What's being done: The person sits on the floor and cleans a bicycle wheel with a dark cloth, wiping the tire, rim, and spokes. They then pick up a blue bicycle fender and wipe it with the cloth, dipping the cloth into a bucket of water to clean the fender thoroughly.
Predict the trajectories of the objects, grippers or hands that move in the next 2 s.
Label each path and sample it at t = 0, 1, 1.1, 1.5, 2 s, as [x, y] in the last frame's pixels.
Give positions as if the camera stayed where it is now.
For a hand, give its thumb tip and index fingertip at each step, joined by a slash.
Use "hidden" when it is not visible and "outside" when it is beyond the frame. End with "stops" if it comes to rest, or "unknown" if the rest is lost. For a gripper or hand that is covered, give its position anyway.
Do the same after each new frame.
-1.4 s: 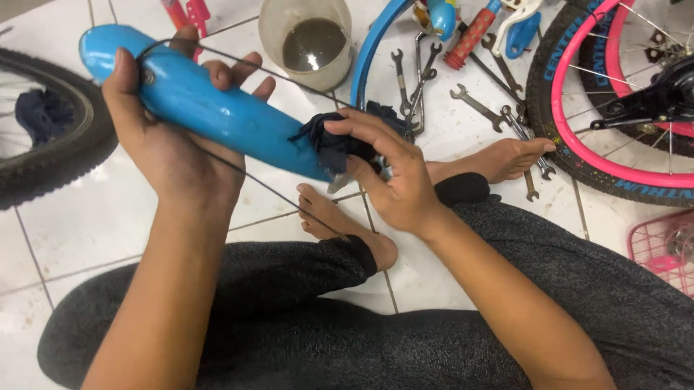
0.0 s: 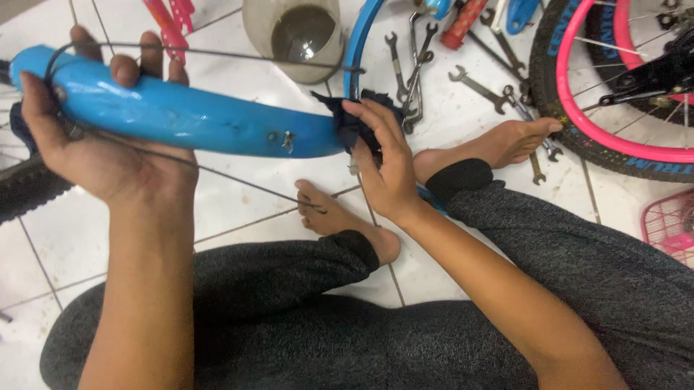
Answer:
blue bicycle fender with wire stays: [190, 114] [175, 84] [191, 89] [163, 93] [250, 97]
dark navy cleaning cloth: [356, 121] [380, 134] [395, 121] [305, 136] [349, 118]
left hand: [25, 92]/[78, 29] outside outside [49, 47]/[177, 9] [172, 66]/[263, 45]
right hand: [352, 142]/[348, 106] [370, 162]/[388, 111] [387, 144]/[397, 89] [322, 158]/[276, 131] [352, 138]/[331, 105]

